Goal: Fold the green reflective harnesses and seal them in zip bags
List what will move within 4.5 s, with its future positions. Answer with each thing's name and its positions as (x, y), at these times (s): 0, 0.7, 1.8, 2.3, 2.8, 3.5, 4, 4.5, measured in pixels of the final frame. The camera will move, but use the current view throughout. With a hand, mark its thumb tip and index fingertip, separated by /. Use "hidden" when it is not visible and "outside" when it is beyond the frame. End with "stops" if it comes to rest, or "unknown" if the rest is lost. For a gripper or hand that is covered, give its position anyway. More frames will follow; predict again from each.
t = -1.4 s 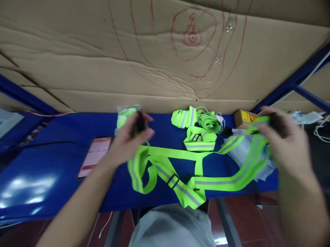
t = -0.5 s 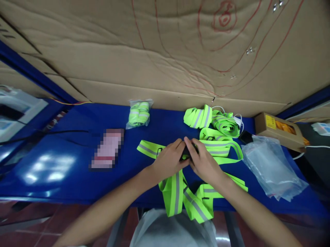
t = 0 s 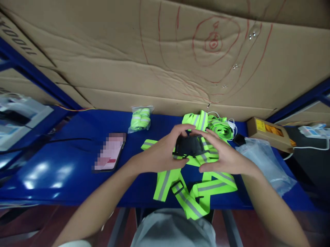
green reflective harness with black buckles: (192, 172) (193, 176) (191, 179) (188, 177) (190, 178) (185, 181) (184, 178) (189, 182)
left hand: (186, 160)/(193, 129) (191, 155)/(191, 148) (195, 165)/(196, 153) (196, 171)/(195, 161) (191, 155)/(192, 152) (196, 167)/(196, 165) (196, 173)/(198, 171) unknown
right hand: (197, 169)/(192, 131) (195, 147)/(190, 147) (188, 150)/(183, 141) (190, 148)/(188, 141) (196, 150)/(192, 133) (190, 148)/(189, 147) (191, 146)/(190, 139) (183, 172)/(177, 152)

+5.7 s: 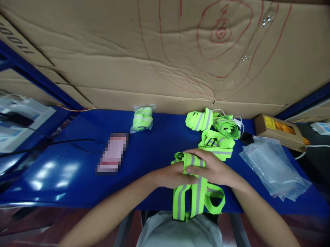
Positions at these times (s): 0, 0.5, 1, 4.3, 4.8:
green reflective harness with black buckles: (196, 184) (190, 184) (188, 188) hidden (187, 154)
left hand: (201, 183)/(208, 180) (202, 186)/(211, 187) (202, 188)/(211, 190) (194, 164)/(197, 144) unknown
right hand: (188, 169)/(183, 154) (196, 151)/(195, 155) (192, 150)/(190, 148) unknown

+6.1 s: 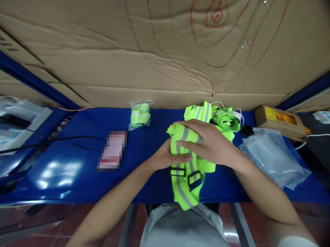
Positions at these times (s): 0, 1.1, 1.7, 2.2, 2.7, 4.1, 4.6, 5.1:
green reflective harness with black buckles: (185, 158) (183, 157) (189, 166) (183, 158) (185, 157) (177, 147) (170, 146) (170, 142)
left hand: (193, 157)/(192, 143) (193, 152)/(190, 138) (191, 161)/(189, 134) (183, 148)/(180, 132) (179, 148)/(180, 134) (168, 145)/(166, 134) (162, 144)/(158, 129) (165, 142)/(157, 127)
right hand: (178, 142)/(172, 126) (179, 142)/(177, 130) (178, 156)/(192, 156) (184, 137)/(183, 139) (191, 143)/(188, 136) (185, 158)/(184, 141) (194, 148)/(198, 147) (189, 150)/(188, 140)

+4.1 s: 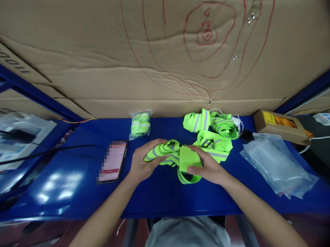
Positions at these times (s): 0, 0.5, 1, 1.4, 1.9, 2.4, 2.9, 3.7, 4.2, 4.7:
green reflective harness with black buckles: (176, 156) (169, 156) (170, 151) (170, 154) (161, 159) (155, 154) (160, 150) (167, 155) (166, 155) (177, 157)
left hand: (168, 155)/(166, 143) (161, 155)/(157, 139) (164, 152)/(157, 137) (163, 157)/(159, 139) (150, 164)/(148, 145) (146, 154)/(136, 134) (149, 147)/(143, 131) (152, 147)/(148, 132) (154, 149)/(150, 133) (180, 162)/(179, 138)
right hand: (185, 168)/(184, 150) (194, 156)/(198, 155) (189, 159)/(188, 149) (189, 159)/(185, 155) (197, 154)/(193, 152) (187, 163)/(192, 169) (200, 156)/(195, 148) (204, 161)/(203, 147) (201, 157)/(198, 145) (185, 165)/(181, 131)

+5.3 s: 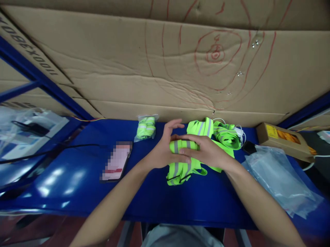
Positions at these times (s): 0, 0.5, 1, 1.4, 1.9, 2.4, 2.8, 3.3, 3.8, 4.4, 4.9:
green reflective harness with black buckles: (183, 159) (184, 153) (186, 154) (179, 157) (189, 146) (194, 151) (202, 147) (203, 148) (202, 153) (195, 163) (195, 171)
left hand: (192, 162)/(182, 121) (193, 170)/(197, 163) (191, 184)/(194, 176) (187, 176)/(192, 169) (186, 157)/(186, 145) (187, 153)/(178, 140) (179, 155)/(183, 143) (172, 153)/(181, 144) (189, 169)/(188, 136) (193, 182)/(192, 175) (195, 189)/(199, 185)
right hand: (179, 149)/(176, 141) (182, 141)/(179, 132) (183, 143)/(184, 142) (176, 159)/(173, 140) (187, 138)/(188, 128) (200, 139)/(197, 138) (211, 135)/(205, 135) (212, 136)/(208, 137) (202, 150)/(201, 138) (194, 158)/(193, 155) (191, 162)/(190, 163)

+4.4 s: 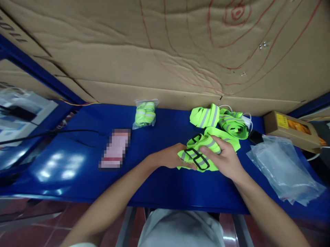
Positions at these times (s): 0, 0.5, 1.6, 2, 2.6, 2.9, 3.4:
green reflective harness with black buckles: (200, 153) (199, 161) (198, 155) (199, 150) (201, 156) (200, 155) (203, 144)
left hand: (197, 172)/(196, 165) (199, 179)/(203, 174) (211, 171)/(202, 170) (202, 163)/(188, 164) (196, 165)/(200, 139) (197, 162)/(185, 136) (190, 142)/(196, 140)
right hand: (200, 147)/(199, 144) (196, 152)/(195, 153) (191, 152)/(192, 137) (194, 145)/(198, 133) (198, 148)/(195, 137) (201, 142)/(193, 138) (208, 133)/(206, 130)

